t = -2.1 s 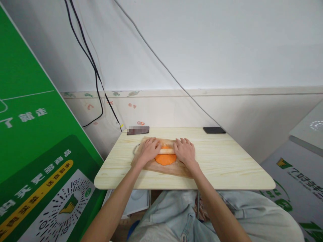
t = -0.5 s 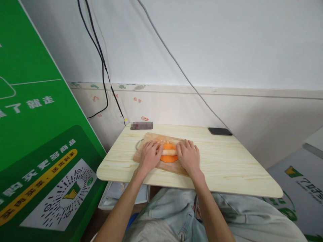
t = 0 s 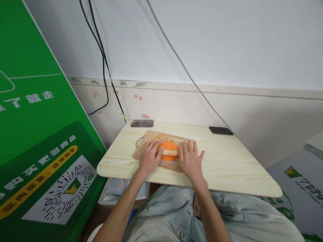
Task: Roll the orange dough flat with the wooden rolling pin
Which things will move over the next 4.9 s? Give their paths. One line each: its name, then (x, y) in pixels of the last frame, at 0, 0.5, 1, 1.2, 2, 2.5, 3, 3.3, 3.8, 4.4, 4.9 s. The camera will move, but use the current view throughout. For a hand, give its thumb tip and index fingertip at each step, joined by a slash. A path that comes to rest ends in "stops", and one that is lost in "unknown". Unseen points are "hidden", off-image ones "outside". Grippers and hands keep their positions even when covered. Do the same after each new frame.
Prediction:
left hand: (161, 147)/(163, 143) (160, 147)/(162, 145) (161, 148)/(163, 146) (161, 148)/(163, 147) (161, 148)/(162, 146) (161, 149)/(163, 148) (161, 149)/(163, 146) (162, 149)/(163, 146) (161, 149)/(163, 145) (160, 149)/(163, 146) (157, 145)/(157, 150)
right hand: (181, 148)/(183, 142) (177, 139)/(177, 136) (182, 150)/(184, 145) (181, 150)/(183, 145) (179, 139)/(179, 136) (183, 149)/(185, 143) (180, 139)/(181, 135) (182, 146)/(186, 140) (181, 144)/(182, 141) (185, 138)/(183, 139) (182, 141)/(181, 146)

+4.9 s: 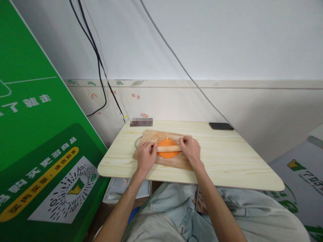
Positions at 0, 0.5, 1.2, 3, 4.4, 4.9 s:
left hand: (156, 143)/(157, 148) (158, 144)/(161, 141) (161, 131)/(160, 132) unknown
right hand: (181, 138)/(180, 144) (182, 137)/(181, 145) (183, 136)/(181, 140) (182, 129)/(180, 136) (181, 132)/(179, 136) (185, 127)/(180, 134)

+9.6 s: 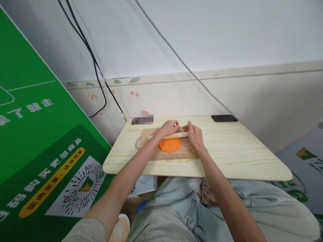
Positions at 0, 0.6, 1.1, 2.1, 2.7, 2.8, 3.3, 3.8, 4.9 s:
wooden rolling pin: (169, 136) (170, 135) (170, 134) (170, 133) (170, 138) (170, 139) (170, 147) (169, 142) (170, 136)
left hand: (177, 126)/(178, 128) (175, 123)/(176, 125) (175, 123)/(176, 125) (174, 122)/(175, 124) (177, 126)/(177, 128) (177, 128)/(177, 129) (186, 139)/(182, 140) (185, 133)/(179, 135) (180, 124)/(178, 127)
right hand: (189, 119)/(182, 129) (189, 120)/(183, 128) (190, 120)/(184, 127) (188, 123)/(185, 128) (194, 120)/(187, 125) stops

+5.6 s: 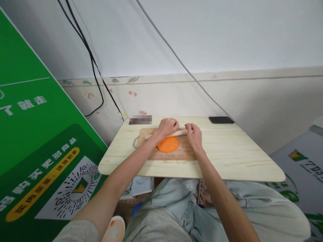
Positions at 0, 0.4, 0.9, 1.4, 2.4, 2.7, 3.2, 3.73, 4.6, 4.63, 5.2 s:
left hand: (177, 122)/(175, 126) (178, 124)/(176, 128) (178, 131)/(175, 133) (171, 131)/(167, 131) (163, 139)/(165, 136) stops
right hand: (188, 124)/(184, 127) (185, 125)/(182, 130) (182, 127)/(181, 134) stops

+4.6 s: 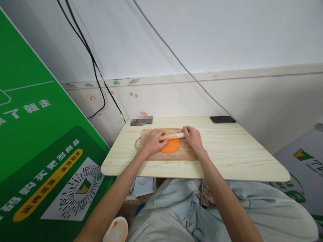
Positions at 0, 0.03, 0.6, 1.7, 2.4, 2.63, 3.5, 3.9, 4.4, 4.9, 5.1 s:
right hand: (184, 127)/(182, 132) (184, 127)/(182, 132) (184, 127)/(182, 132) (184, 127)/(182, 132) (184, 127)/(182, 132) (184, 127)/(182, 132) (184, 127)/(182, 132) (181, 128)/(180, 132) (175, 135)/(177, 135) stops

